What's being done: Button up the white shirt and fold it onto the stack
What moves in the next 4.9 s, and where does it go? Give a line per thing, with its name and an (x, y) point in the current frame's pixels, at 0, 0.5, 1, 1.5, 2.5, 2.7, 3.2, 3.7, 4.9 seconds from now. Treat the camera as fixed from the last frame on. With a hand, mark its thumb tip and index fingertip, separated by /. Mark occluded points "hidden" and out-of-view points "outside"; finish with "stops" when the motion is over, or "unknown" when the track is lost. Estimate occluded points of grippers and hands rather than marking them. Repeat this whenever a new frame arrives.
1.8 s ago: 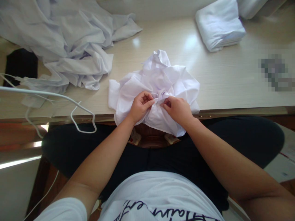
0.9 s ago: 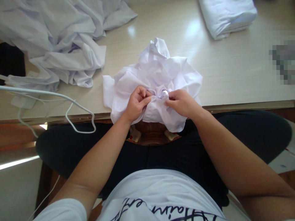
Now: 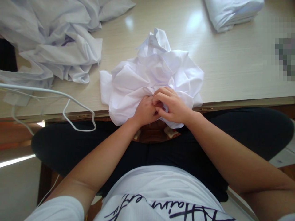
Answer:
white button-up shirt: (153, 79) (152, 81) (151, 85) (155, 84) (158, 81) (154, 82) (149, 84) (148, 85) (150, 83)
left hand: (162, 112)/(164, 108) (165, 110)/(158, 113) (166, 108)/(161, 103) (163, 104)/(161, 102) (167, 105)/(163, 97) (164, 102)/(161, 91) (145, 85)/(146, 90) (136, 80)/(136, 88) (145, 95)/(144, 91)
right hand: (159, 111)/(149, 105) (177, 89)/(172, 83) (194, 91)/(197, 96) (202, 96)/(204, 91) (179, 92)/(178, 86) (170, 96)/(168, 83) (178, 83)/(179, 70) (178, 81)/(180, 81) (183, 86)/(179, 79)

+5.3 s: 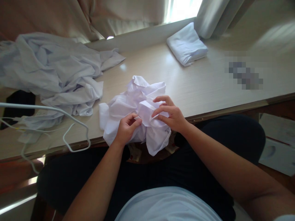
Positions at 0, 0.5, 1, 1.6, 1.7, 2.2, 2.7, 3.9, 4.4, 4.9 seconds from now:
left hand: (142, 119)/(139, 123) (145, 119)/(143, 123) (145, 119)/(142, 126) (145, 119)/(144, 125) (146, 121)/(146, 124) (146, 120)/(146, 123) (146, 119)/(144, 124) (145, 118)/(142, 124) stops
right hand: (155, 118)/(153, 117) (148, 125)/(148, 124) (146, 125)/(146, 123) (147, 122)/(147, 121) (148, 121)/(147, 120) (149, 119)/(148, 118) (149, 120)/(148, 119) stops

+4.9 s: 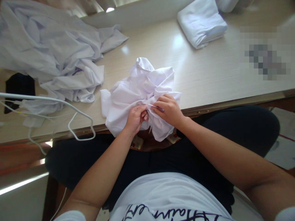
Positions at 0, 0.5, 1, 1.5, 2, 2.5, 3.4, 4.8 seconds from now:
left hand: (148, 105)/(145, 113) (151, 107)/(150, 112) (151, 106)/(150, 113) (151, 107)/(151, 113) (151, 107)/(152, 112) (152, 107)/(152, 112) (151, 107)/(151, 111) (153, 109)/(150, 108)

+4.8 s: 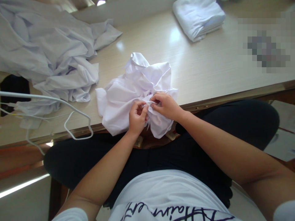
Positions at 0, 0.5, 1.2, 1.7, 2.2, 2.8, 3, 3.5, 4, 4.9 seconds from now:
right hand: (153, 105)/(152, 105) (152, 105)/(152, 106) (154, 106)/(152, 106) (154, 106)/(151, 105) (154, 107)/(152, 105) (156, 161)/(154, 166) (158, 170)/(154, 175) (156, 173)/(154, 177) (156, 173)/(159, 175) (158, 177)/(163, 175)

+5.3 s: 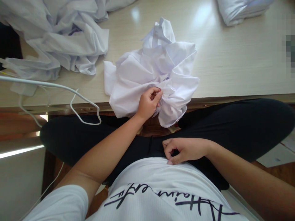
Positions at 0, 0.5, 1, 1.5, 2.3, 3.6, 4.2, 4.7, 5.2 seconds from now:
right hand: (169, 167)/(171, 164) (171, 168)/(170, 164) (169, 154)/(180, 154) (171, 92)/(168, 88) (172, 95)/(170, 92) stops

